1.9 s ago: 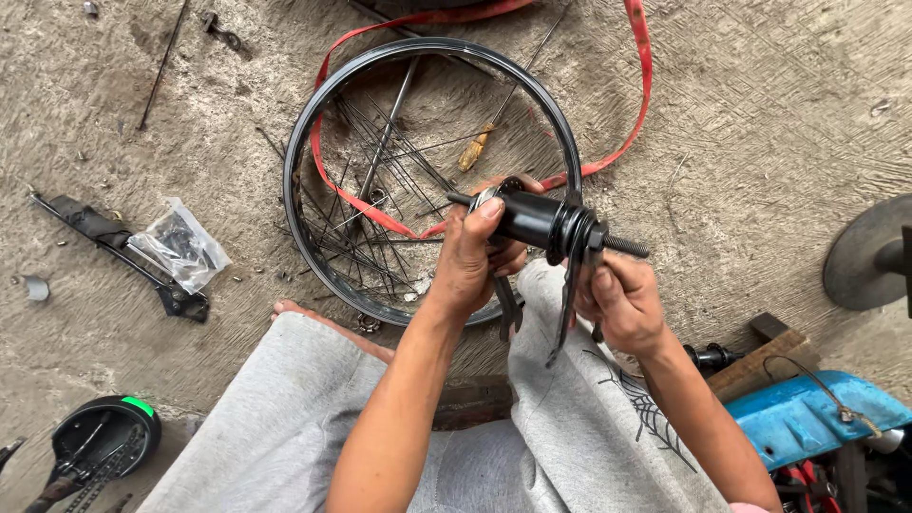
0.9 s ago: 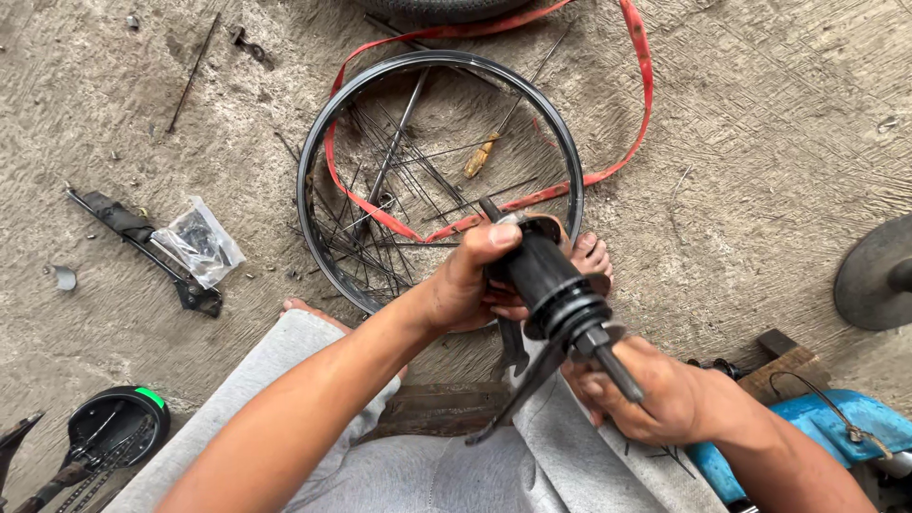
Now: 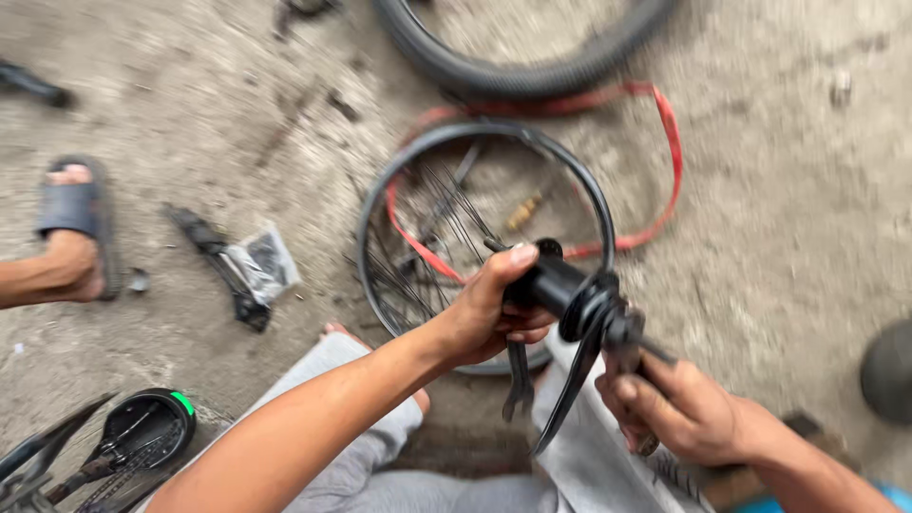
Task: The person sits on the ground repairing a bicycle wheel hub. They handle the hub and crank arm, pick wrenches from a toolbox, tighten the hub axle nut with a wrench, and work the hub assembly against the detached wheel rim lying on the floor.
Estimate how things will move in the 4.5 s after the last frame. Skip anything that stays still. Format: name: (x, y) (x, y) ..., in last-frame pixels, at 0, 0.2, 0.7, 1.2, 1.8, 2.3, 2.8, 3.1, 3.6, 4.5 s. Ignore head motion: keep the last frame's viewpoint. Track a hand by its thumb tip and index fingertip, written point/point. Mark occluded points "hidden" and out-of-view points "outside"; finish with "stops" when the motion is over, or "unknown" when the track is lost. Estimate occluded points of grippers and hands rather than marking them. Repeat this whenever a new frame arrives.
black bicycle hub with brake arm: (561, 289) (535, 228) (411, 230) (459, 278) (451, 278) (447, 283) (453, 282) (465, 262) (433, 283) (331, 319)
silver combination wrench: (628, 388) (600, 312) (498, 297) (528, 266) (486, 261) (509, 304) (510, 304) (525, 295) (479, 314) (379, 332)
black double open-end wrench: (517, 362) (486, 327) (430, 326) (426, 293) (423, 296) (421, 297) (432, 314) (437, 296) (399, 317) (315, 353)
left hand: (529, 250)/(531, 295) (496, 192)/(488, 249) (374, 218)/(409, 252) (437, 264)/(448, 294) (428, 262)/(443, 291) (434, 267)/(434, 288) (450, 308)/(437, 304) (439, 297)/(436, 307) (397, 327)/(405, 327) (309, 336)/(337, 360)
right hand: (616, 388)/(610, 395) (596, 313)/(577, 314) (504, 320)/(499, 321) (554, 276)/(538, 265) (500, 262)/(504, 263) (511, 312)/(512, 312) (517, 311)/(514, 312) (528, 300)/(524, 302) (488, 322)/(485, 324) (381, 338)/(374, 322)

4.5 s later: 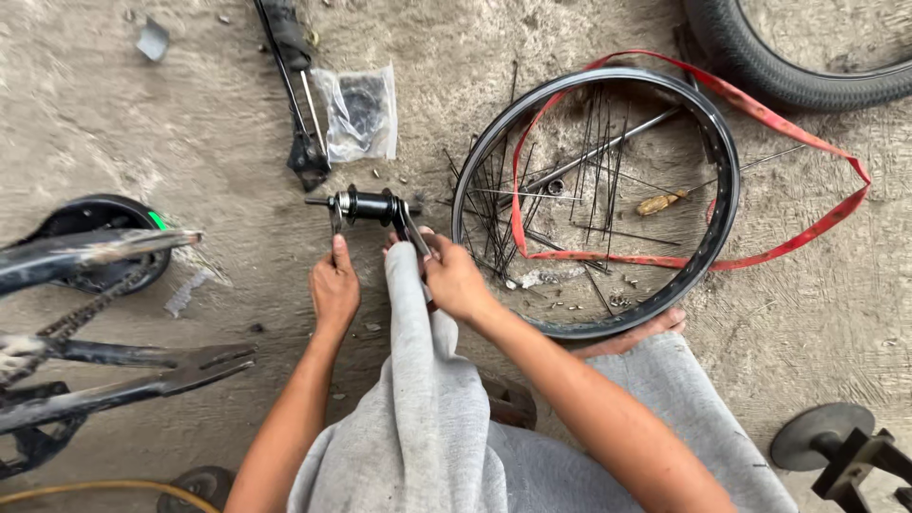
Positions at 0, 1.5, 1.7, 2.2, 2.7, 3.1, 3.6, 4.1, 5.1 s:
black bicycle hub with brake arm: (370, 207) (364, 201) (363, 199) (358, 189) (359, 185) (354, 178) (359, 176) (349, 178) (352, 170)
silver combination wrench: (420, 245) (424, 244) (425, 245) (420, 208) (398, 201) (381, 161) (399, 179) (391, 184) (400, 190)
black double open-end wrench: (336, 235) (340, 249) (338, 258) (322, 247) (331, 239) (332, 234) (348, 232) (326, 236) (335, 238)
left hand: (344, 217)/(352, 250) (337, 245)/(362, 276) (336, 237)/(360, 272) (326, 215)/(347, 258) (334, 203)/(361, 245) (337, 198)/(369, 235) (336, 198)/(379, 239) (319, 198)/(356, 249) (318, 194)/(356, 247)
right hand: (424, 253)/(415, 231) (418, 274)/(415, 228) (420, 272)/(417, 221) (438, 248)/(440, 223) (400, 234)/(416, 198) (381, 195)/(388, 190) (389, 232)/(407, 160) (383, 235)/(397, 160) (409, 193)/(416, 196)

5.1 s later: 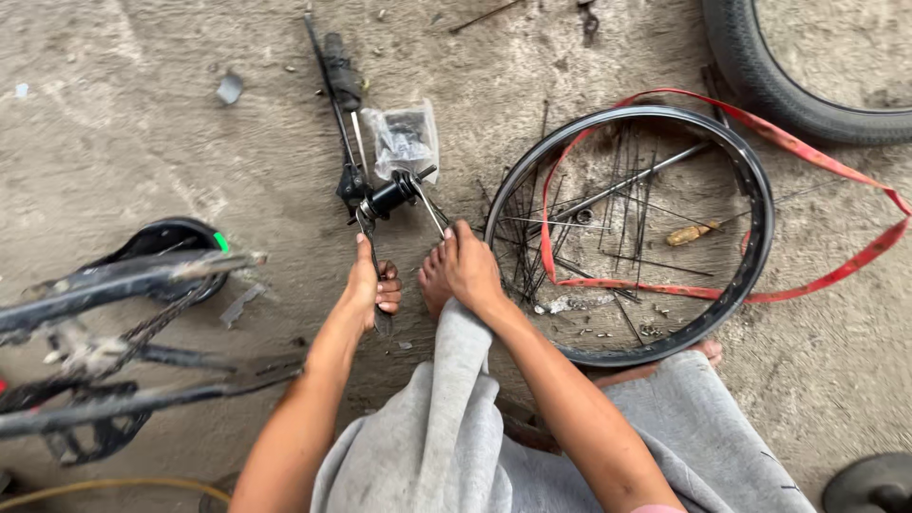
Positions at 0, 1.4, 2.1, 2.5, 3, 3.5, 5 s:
black bicycle hub with brake arm: (390, 197) (621, 167) (617, 250) (623, 304) (643, 325) (634, 340) outside
silver combination wrench: (435, 217) (598, 309) (746, 322) (720, 391) (732, 397) (690, 419) hidden
black double open-end wrench: (372, 259) (548, 250) (528, 273) (548, 271) (564, 284) (569, 284) (558, 434)
left hand: (359, 219)/(391, 269) (532, 223)/(539, 288) (511, 269)/(502, 315) (525, 277)/(522, 319) (542, 285)/(535, 328) (549, 289)/(535, 329) (566, 464)/(541, 416)
right hand: (442, 219)/(449, 222) (601, 347)/(583, 375) (772, 341)/(769, 365) (743, 392)/(746, 382) (742, 397)/(746, 377) (694, 429)/(696, 415) (616, 499)/(621, 477)

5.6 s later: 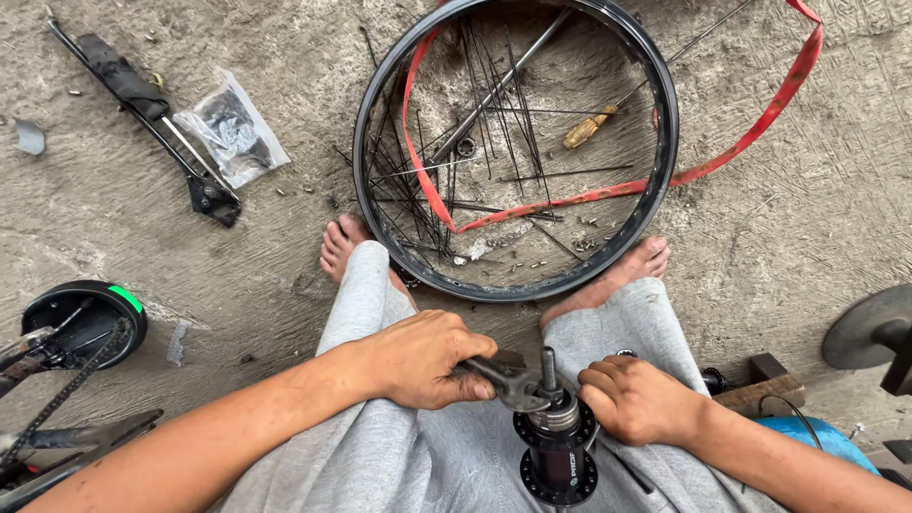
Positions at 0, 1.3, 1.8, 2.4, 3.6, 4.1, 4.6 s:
black bicycle hub with brake arm: (557, 455) (530, 235) (530, 235) (527, 229) (515, 233) stops
silver combination wrench: hidden (644, 299) (662, 277) (564, 192) (588, 262) (567, 274) (565, 274)
black double open-end wrench: (484, 370) (414, 265) (296, 152) (279, 156) stops
left hand: (498, 405)/(473, 374) (425, 270)/(405, 265) (297, 170)/(276, 165) (513, 252)/(498, 239) (490, 263)/(494, 248) (497, 264)/(487, 240) (506, 263)/(482, 238)
right hand: (595, 413)/(601, 399) (644, 316)/(661, 310) (663, 305)/(674, 293) (558, 242)/(584, 211) (614, 295)/(605, 286) (596, 291)/(592, 287) (584, 298)/(589, 301)

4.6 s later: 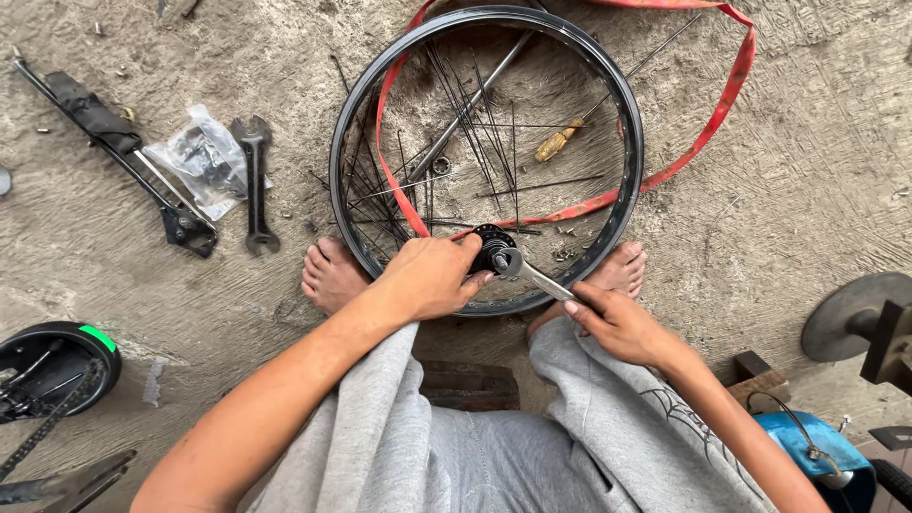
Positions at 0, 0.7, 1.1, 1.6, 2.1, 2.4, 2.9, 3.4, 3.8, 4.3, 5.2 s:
black bicycle hub with brake arm: (492, 251) (482, 263) (487, 274) (478, 278) (483, 275) (484, 255) (485, 221) (472, 228) (463, 238) (469, 256) (440, 270)
silver combination wrench: (549, 285) (524, 307) (529, 314) (517, 318) (523, 316) (532, 283) (542, 211) (517, 203) (512, 215) (508, 224) (485, 238)
left hand: (490, 278)/(464, 254) (460, 286)/(474, 234) (475, 308)/(485, 244) (459, 317)/(480, 248) (460, 313)/(482, 245) (470, 289)/(473, 229) (461, 214)/(463, 203) (449, 206)/(449, 206) (444, 211)/(443, 216) (449, 228)/(449, 233) (416, 272)/(414, 257)
right hand: (569, 308)/(575, 310) (533, 331)/(537, 327) (539, 336)/(543, 331) (534, 342)/(543, 327) (540, 338)/(546, 327) (556, 308)/(566, 294) (586, 231)/(578, 209) (561, 221)/(559, 215) (561, 224)/(560, 220) (552, 233)/(551, 225) (515, 242)/(505, 221)

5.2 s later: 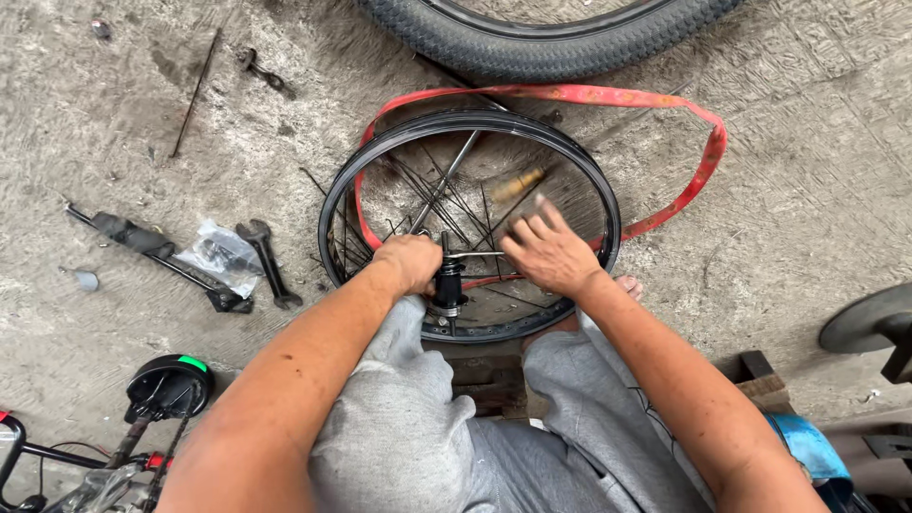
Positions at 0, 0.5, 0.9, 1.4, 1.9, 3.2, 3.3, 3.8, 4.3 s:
black bicycle hub with brake arm: (449, 282) (451, 289) (452, 291) (452, 285) (463, 258) (472, 252) (479, 251) (469, 257) outside
silver combination wrench: (487, 254) (485, 258) (482, 257) (484, 242) (487, 224) (552, 231) (552, 228) (557, 210) outside
left hand: (427, 287)/(425, 269) (428, 277)/(429, 276) (424, 278)/(424, 278) (429, 275)/(428, 270) (441, 239)/(442, 237) (441, 243)/(439, 235) (447, 246)/(441, 239) (447, 257)/(426, 250) outside
right hand: (517, 255)/(507, 235) (509, 251)/(480, 217) (506, 245)/(472, 217) (500, 234)/(462, 210) (511, 218)/(483, 195) (565, 269)/(570, 248) (565, 265)/(567, 239) (570, 246)/(555, 204) (241, 493)/(77, 401)

